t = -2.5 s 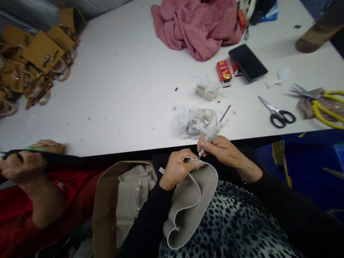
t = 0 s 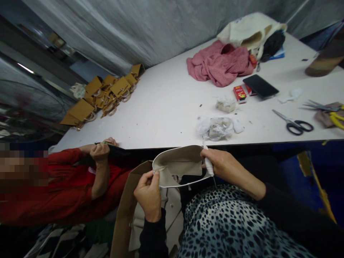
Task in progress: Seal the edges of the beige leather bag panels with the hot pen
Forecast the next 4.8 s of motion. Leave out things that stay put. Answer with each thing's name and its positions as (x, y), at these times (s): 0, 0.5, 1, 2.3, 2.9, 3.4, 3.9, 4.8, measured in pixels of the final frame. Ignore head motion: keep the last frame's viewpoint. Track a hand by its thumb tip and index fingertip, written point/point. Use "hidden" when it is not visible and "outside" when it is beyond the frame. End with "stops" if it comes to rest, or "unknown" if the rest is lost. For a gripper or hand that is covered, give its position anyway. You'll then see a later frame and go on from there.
white wrapped hot pen: (209, 163) (215, 160) (219, 164) (257, 139) (244, 123) (233, 128) (246, 129) (253, 128)
beige leather bag: (181, 167) (182, 166) (178, 171) (195, 179) (214, 174) (213, 175) (218, 179) (218, 176)
left hand: (158, 171)/(157, 171) (155, 174)/(155, 173) (137, 193)/(141, 197) (209, 143)/(205, 145) (216, 144)/(215, 146) (216, 146)/(214, 147) (221, 148)/(220, 149) (218, 146)/(215, 147)
right hand: (205, 164)/(204, 161) (203, 164)/(209, 160) (203, 167)/(213, 164) (235, 132)/(228, 128) (228, 122)/(227, 125) (220, 126)/(222, 128) (230, 131)/(227, 138) (238, 126)/(233, 133)

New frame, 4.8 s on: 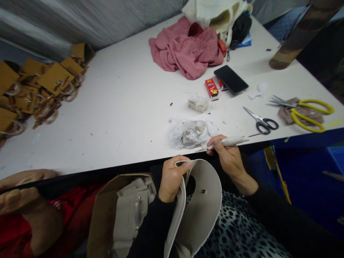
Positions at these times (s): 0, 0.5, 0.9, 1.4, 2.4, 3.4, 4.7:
white wrapped hot pen: (229, 142) (214, 133) (206, 138) (221, 140) (215, 142) (266, 172) outside
beige leather bag: (196, 206) (194, 206) (194, 207) (194, 211) (196, 212) (196, 211) (197, 193)
left hand: (193, 164)/(191, 164) (188, 159)/(183, 159) (188, 161)/(183, 160) (193, 163)/(190, 163) (195, 163)/(193, 163) (202, 175)/(195, 170) (225, 183)/(213, 180)
right hand: (213, 140)/(208, 146) (198, 134)/(198, 136) (193, 138)/(195, 139) (205, 143)/(203, 151) (200, 146)/(200, 156) (238, 157)/(227, 151) outside

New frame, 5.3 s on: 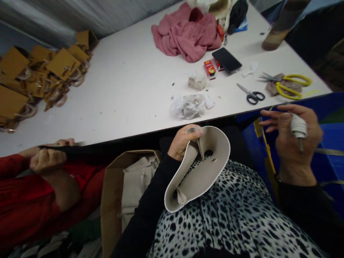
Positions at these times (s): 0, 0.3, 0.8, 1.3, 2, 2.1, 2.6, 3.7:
white wrapped hot pen: (298, 126) (327, 134) outside outside (319, 131) (303, 126) (269, 109) (257, 105)
beige leather bag: (197, 168) (194, 171) (302, 154) (271, 162) stops
black-handled scissors: (251, 94) (251, 94) (251, 94) (251, 94) (244, 91) (242, 88) (243, 86) (249, 94)
yellow-handled scissors: (283, 82) (283, 82) (283, 82) (283, 82) (278, 75) (277, 78) (274, 80) (269, 81)
left hand: (206, 133)/(200, 130) (214, 128)/(205, 127) outside (269, 103)/(267, 106) (281, 95)/(277, 99) (273, 93)/(269, 98) (268, 91)/(268, 91) (265, 80)/(262, 82)
right hand: (283, 113)/(280, 106) (312, 118)/(309, 112) unknown

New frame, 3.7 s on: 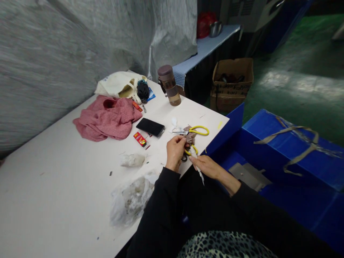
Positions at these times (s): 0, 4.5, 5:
white wrapped hot pen: (196, 161) outside outside
right hand: (189, 156)/(196, 170) outside unknown

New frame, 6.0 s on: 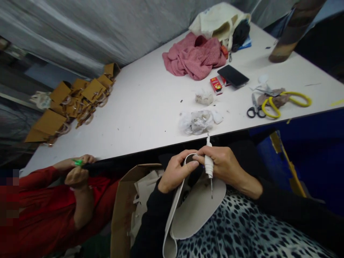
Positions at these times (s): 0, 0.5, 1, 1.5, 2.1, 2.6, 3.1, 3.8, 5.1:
white wrapped hot pen: (209, 162) (215, 145) (225, 119) (215, 119) (220, 120) (216, 126) (223, 127) (208, 118) (203, 125)
beige leather bag: (192, 204) (193, 176) (198, 167) (198, 167) (198, 170) (199, 172) (197, 169) (192, 169) (190, 171)
left hand: (199, 164)/(200, 154) (193, 148)/(194, 148) (193, 141)/(193, 144) (197, 141)/(196, 143) (199, 143)/(198, 144) (201, 144)/(201, 146) (196, 143)/(195, 146) (187, 139)/(187, 142) (188, 140)/(186, 142)
right hand: (195, 159)/(198, 160) (201, 140)/(197, 135) (208, 119)/(208, 120) (203, 120)/(202, 121) (207, 122)/(206, 128) (203, 129)/(204, 137) (210, 127)/(207, 132) (197, 118)/(200, 121) (190, 130)/(191, 136)

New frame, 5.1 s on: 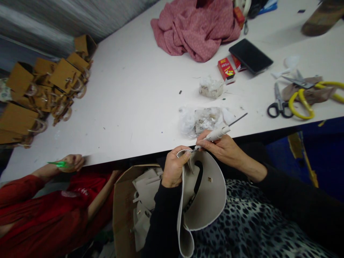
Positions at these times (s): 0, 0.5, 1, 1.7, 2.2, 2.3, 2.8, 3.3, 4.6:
white wrapped hot pen: (216, 134) (233, 171) (244, 169) (223, 196) (194, 183) (196, 180) (203, 185) (198, 191) (192, 171)
beige leather bag: (200, 196) (199, 199) (201, 203) (169, 200) (169, 190) (170, 189) (167, 192) (161, 205) (173, 229)
left hand: (194, 153)/(190, 152) (191, 154)/(187, 154) (191, 161)/(185, 158) (134, 199)/(130, 202) (141, 196)/(138, 201) (143, 197)/(140, 203) (141, 204)/(138, 210) (131, 224)/(132, 231) (177, 171)/(177, 161)
right hand: (198, 142)/(199, 148) (206, 166)/(201, 163) (218, 157)/(215, 157) (204, 201)/(211, 188) (189, 193)/(191, 176) (193, 185)/(193, 174) (192, 189)/(197, 185) (185, 194)/(188, 189) (180, 168)/(181, 166)

